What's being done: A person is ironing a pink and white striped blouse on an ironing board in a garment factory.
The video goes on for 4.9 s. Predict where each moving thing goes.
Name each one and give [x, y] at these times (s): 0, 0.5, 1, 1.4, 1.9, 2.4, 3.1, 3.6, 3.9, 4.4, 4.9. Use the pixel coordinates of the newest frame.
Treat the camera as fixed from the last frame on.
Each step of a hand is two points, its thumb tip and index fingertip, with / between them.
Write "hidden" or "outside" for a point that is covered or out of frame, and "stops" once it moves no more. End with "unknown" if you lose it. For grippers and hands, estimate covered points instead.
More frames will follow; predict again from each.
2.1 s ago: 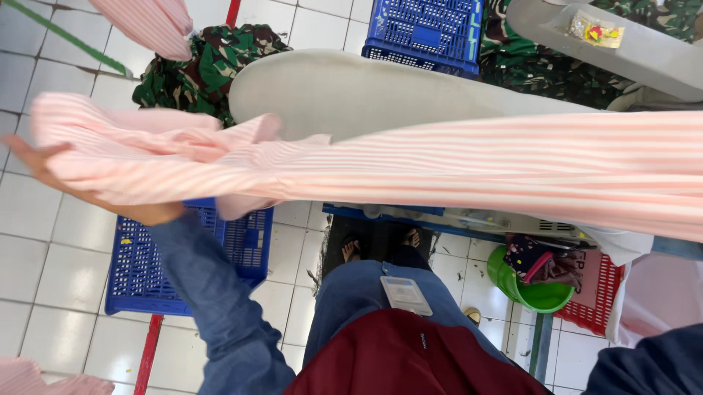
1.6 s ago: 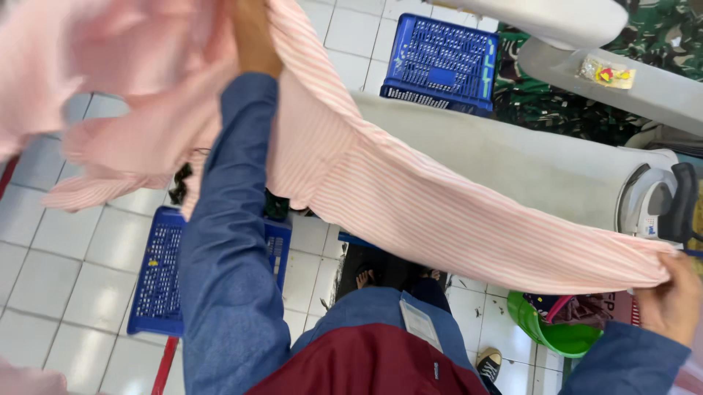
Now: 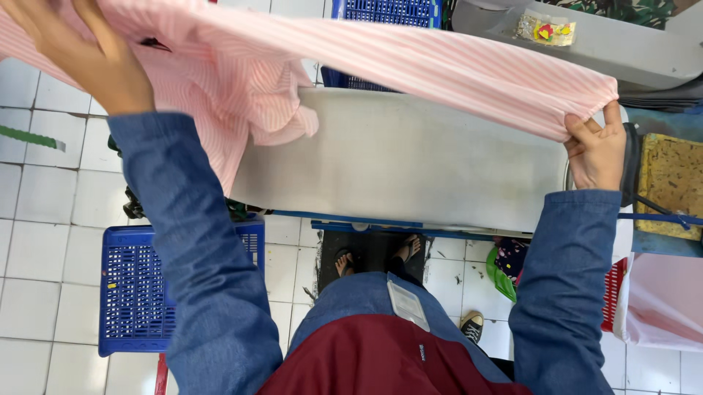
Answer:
pink and white striped blouse: [242, 66] [317, 156] [326, 154] [318, 148] [298, 122] [322, 146] [339, 148] [357, 142] [359, 144] [349, 149] [378, 144]
left hand: outside [303, 212]/[302, 199] [390, 190]/[393, 173] [361, 158]/[355, 155] [323, 167]/[318, 152] [374, 132]/[375, 126] [445, 179]/[453, 173] [499, 214]/[515, 193] [511, 203]/[518, 197] [526, 209]/[536, 202] [513, 222]/[534, 202]
right hand: [567, 125]/[598, 91] [500, 205]/[533, 185] [506, 209]/[533, 195] [522, 213]/[546, 203] [528, 258]/[546, 237] [515, 209]/[541, 203] [526, 204]/[539, 199] [535, 199]/[550, 198] [524, 201]/[545, 200] [531, 200]/[545, 198] [538, 209]/[552, 204]

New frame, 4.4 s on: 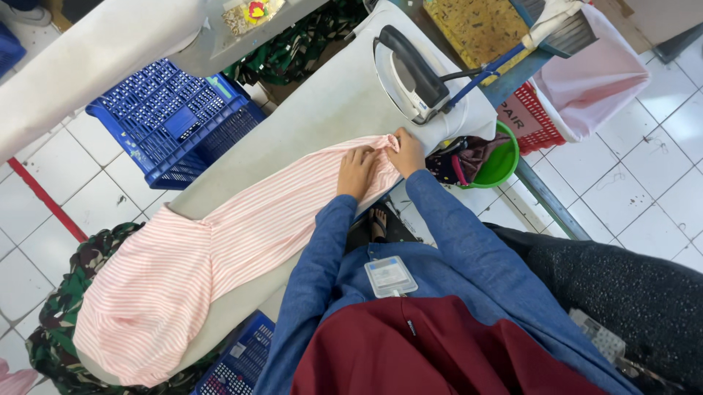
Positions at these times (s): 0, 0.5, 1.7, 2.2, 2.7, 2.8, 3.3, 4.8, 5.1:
pink and white striped blouse: [198, 269] [213, 245] [204, 252] [195, 260] [191, 264] stops
steam iron with black handle: [409, 75] [409, 75] [423, 163] [412, 156] [390, 159] [388, 159] [379, 169] [372, 164] [365, 165]
left hand: [384, 162]/[386, 149] [388, 177]/[387, 148] [382, 174]/[366, 142] [363, 188]/[339, 154] [324, 209]/[303, 181] [324, 211]/[302, 182] [310, 189]/[299, 178] [312, 196]/[298, 184] [279, 228]/[257, 208]
right hand: [382, 150]/[391, 138] [392, 154]/[399, 138] [401, 152]/[428, 158] [390, 155]/[418, 160] [367, 165]/[389, 165] [365, 166]/[386, 167] [349, 182]/[372, 181] [347, 177]/[365, 171] [339, 181]/[356, 175]

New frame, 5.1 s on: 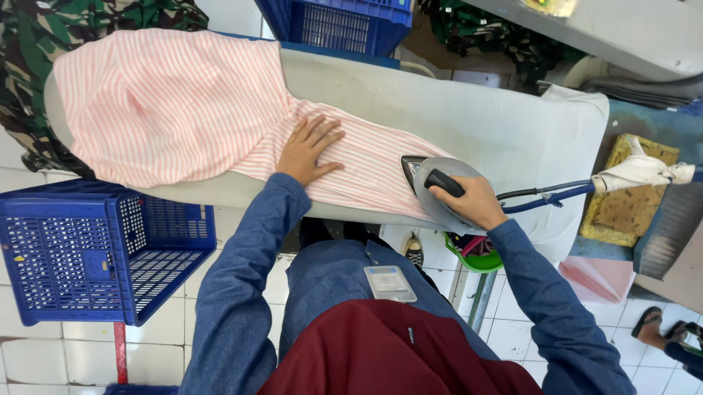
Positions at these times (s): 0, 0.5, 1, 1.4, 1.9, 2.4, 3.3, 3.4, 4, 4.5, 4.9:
pink and white striped blouse: [242, 123] [225, 112] [214, 105] [220, 110] [211, 110] [213, 114] [267, 122] [270, 122] [215, 115] [222, 153] [214, 138]
steam iron with black handle: [446, 190] [410, 169] [392, 162] [367, 147] [339, 134] [353, 154] [576, 179] [581, 181] [577, 190] stops
left hand: [346, 171]/[347, 138] [317, 170]/[320, 127] [309, 125]/[303, 105] [312, 146]/[314, 118] [296, 162]/[290, 101] [284, 166]/[283, 97] [417, 175]/[426, 169] [402, 164]/[410, 155] [192, 151]/[191, 147] [427, 258]/[433, 244] [457, 198]/[459, 192]
right hand: [433, 194]/[446, 201] [396, 176]/[409, 174] [380, 170]/[394, 168] [353, 156]/[375, 161] [322, 148]/[343, 147] [339, 181]/[360, 174] [587, 164]/[604, 163] [564, 178]/[574, 178] [457, 249]/[467, 236] [429, 250]/[444, 242] [444, 229]/[460, 219]

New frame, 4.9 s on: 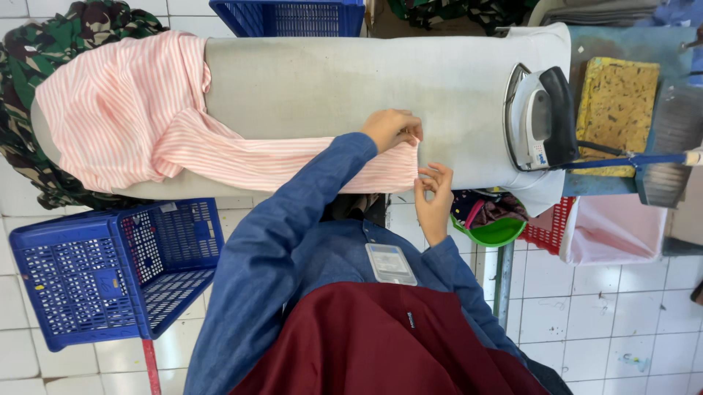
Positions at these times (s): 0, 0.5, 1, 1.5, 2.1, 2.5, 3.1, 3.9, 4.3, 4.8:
pink and white striped blouse: [176, 126] [170, 129] [173, 130] [174, 134] [187, 139] [159, 292] [30, 197] [5, 187] [127, 139] [167, 131]
steam iron with black handle: [540, 118] [542, 121] [440, 197] [454, 152] [527, 127] stops
left hand: [424, 150]/[424, 143] [390, 141]/[389, 133] [349, 155]/[348, 143] [312, 143]/[311, 127] [181, 264]/[199, 252] unknown
right hand: [419, 186]/[432, 172] [551, 95]/[556, 98] [437, 184]/[444, 209] [450, 127]/[456, 149] [348, 111]/[348, 106] [254, 137]/[255, 127] [259, 219]/[265, 192] [369, 164]/[375, 165] [386, 179]/[399, 185] [376, 192]/[399, 198]

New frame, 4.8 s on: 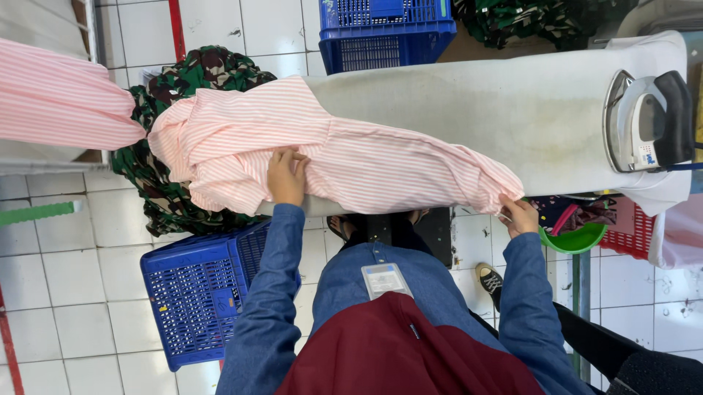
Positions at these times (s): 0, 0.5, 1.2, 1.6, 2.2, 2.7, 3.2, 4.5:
pink and white striped blouse: [308, 148] [259, 174] [323, 132] [328, 137] [336, 145] [346, 143] stops
left hand: [308, 163]/[302, 164] [245, 216]/[236, 206] [317, 187]/[316, 182] [364, 172]/[357, 168] [402, 186]/[409, 160] [404, 178]/[410, 163] [526, 189]/[534, 179] [556, 193]/[559, 179]
right hand: [498, 194]/[515, 200] [563, 204]/[560, 197] [552, 132]/[566, 121] [533, 163]/[551, 152] [543, 174]/[567, 161] [540, 179]/[570, 178] [547, 178]/[572, 180] [668, 91]/[668, 111]

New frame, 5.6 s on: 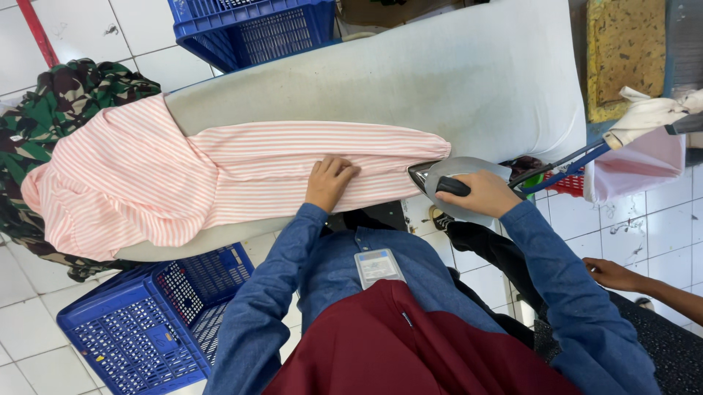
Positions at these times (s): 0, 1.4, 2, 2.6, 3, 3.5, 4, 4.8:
pink and white striped blouse: [198, 178] [182, 183] [183, 184] [188, 181] [189, 182] [192, 180] [193, 178] [166, 178]
steam iron with black handle: [456, 187] [396, 183] [443, 168] [504, 101] [504, 101] [503, 99] [417, 204] [336, 186]
left hand: [361, 176]/[363, 170] [263, 193]/[261, 178] [327, 177]/[323, 176] [326, 171]/[325, 171] [329, 192]/[327, 184] [371, 194]/[367, 170] [372, 204]/[368, 170] [257, 214]/[245, 174]
right hand: [439, 200]/[450, 193] [382, 200]/[397, 192] [445, 143]/[457, 160] [399, 169]/[400, 164] [406, 188]/[400, 178] [500, 75]/[511, 77] [406, 212]/[424, 207] [320, 200]/[339, 193]

